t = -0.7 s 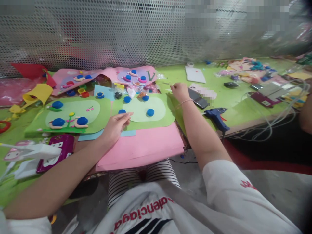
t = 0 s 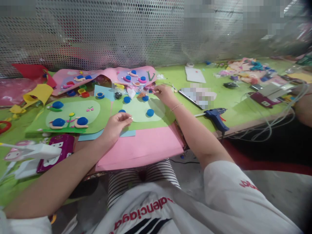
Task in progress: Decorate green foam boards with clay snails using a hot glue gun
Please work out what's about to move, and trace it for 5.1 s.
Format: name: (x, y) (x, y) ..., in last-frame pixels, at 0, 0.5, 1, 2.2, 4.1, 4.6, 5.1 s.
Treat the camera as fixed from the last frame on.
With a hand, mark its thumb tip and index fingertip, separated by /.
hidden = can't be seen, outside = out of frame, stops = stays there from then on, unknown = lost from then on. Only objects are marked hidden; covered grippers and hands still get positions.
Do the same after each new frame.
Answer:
small piece of white clay: (132, 118) (132, 119) (133, 119) (132, 118) (125, 114) (130, 114) (129, 116)
left hand: (134, 119)/(131, 118) (134, 120)/(130, 119) (135, 118)/(133, 117) (134, 119)/(131, 117) (128, 110)/(126, 119) (131, 115)/(130, 114) (132, 115)/(125, 119)
right hand: (156, 93)/(153, 93) (150, 98)/(154, 95) (153, 93)/(148, 92) (150, 96)/(151, 95) stops

